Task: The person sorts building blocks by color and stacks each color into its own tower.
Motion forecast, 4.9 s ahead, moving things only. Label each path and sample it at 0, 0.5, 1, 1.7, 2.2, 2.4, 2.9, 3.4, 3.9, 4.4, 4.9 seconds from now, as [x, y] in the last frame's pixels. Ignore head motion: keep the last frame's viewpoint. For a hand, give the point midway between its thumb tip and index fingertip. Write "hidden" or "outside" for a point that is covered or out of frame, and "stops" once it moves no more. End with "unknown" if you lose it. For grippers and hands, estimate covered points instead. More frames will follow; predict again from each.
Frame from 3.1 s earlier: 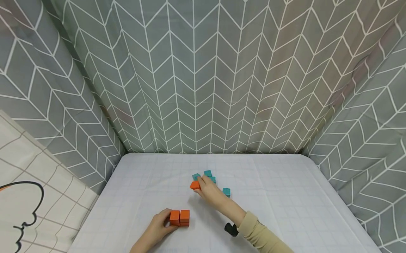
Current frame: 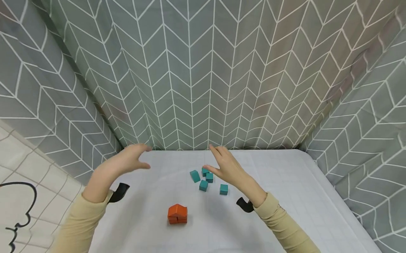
teal cube: [204, 186] [204, 186] [204, 186] [204, 181] [208, 157] [212, 171] [215, 214] [212, 223] stops
left hand: [149, 161] [196, 179] [201, 189] [202, 184] [206, 160] [210, 175] [214, 219] [211, 229] stops
right hand: [205, 158] [205, 180] [202, 189] [202, 184] [207, 161] [210, 176] [213, 220] [209, 230] [209, 229] [209, 228] [219, 189]

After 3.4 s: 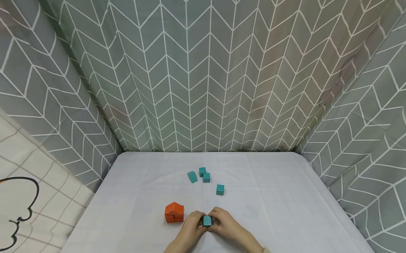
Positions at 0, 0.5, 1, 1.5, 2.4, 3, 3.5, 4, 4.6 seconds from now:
teal cube: [220, 190] [220, 190] [220, 190] [220, 190] [220, 189] [220, 188] [225, 192] [217, 218] [215, 220]
right hand: [204, 227] [204, 226] [205, 225] [215, 188] [217, 192] [217, 192] [221, 196] [213, 224] [210, 226]

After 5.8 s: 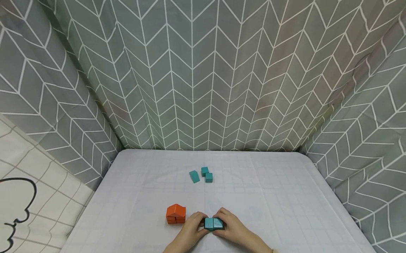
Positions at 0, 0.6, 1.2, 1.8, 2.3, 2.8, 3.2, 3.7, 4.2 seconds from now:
teal cube: [209, 178] [209, 178] [208, 177] [209, 178] [214, 172] [215, 195] [210, 217] stops
right hand: [211, 229] [218, 176] [209, 178] [209, 179] [214, 175] [216, 198] [210, 220] [211, 224] [211, 223]

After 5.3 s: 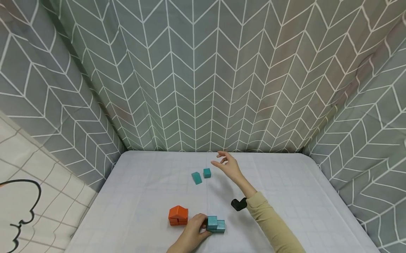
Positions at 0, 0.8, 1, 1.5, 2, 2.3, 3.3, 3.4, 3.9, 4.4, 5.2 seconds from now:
teal cube: [207, 173] [208, 172] [207, 172] [207, 173] [212, 168] [217, 167] [223, 210] [222, 216] [221, 221] stops
right hand: [214, 158] [206, 173] [205, 173] [207, 176] [212, 170] [216, 169] [223, 215] [221, 220] [220, 226] [220, 225] [217, 193]

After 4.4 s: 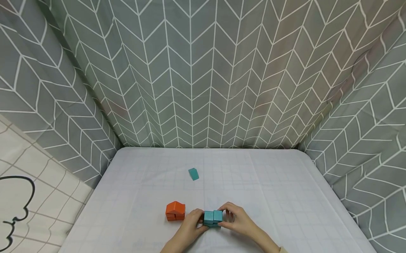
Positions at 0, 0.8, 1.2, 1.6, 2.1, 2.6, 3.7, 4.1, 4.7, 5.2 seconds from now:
teal triangular block: [193, 174] [193, 174] [193, 174] [193, 174] [194, 173] [195, 172] [207, 166] [211, 180] [212, 208] [213, 214]
right hand: [217, 220] [214, 189] [200, 165] [192, 173] [192, 176] [195, 175] [208, 170] [213, 184] [214, 213] [215, 218]

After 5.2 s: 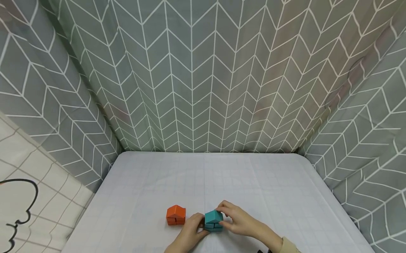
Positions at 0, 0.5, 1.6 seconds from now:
right hand: [215, 221] [215, 222] [224, 216]

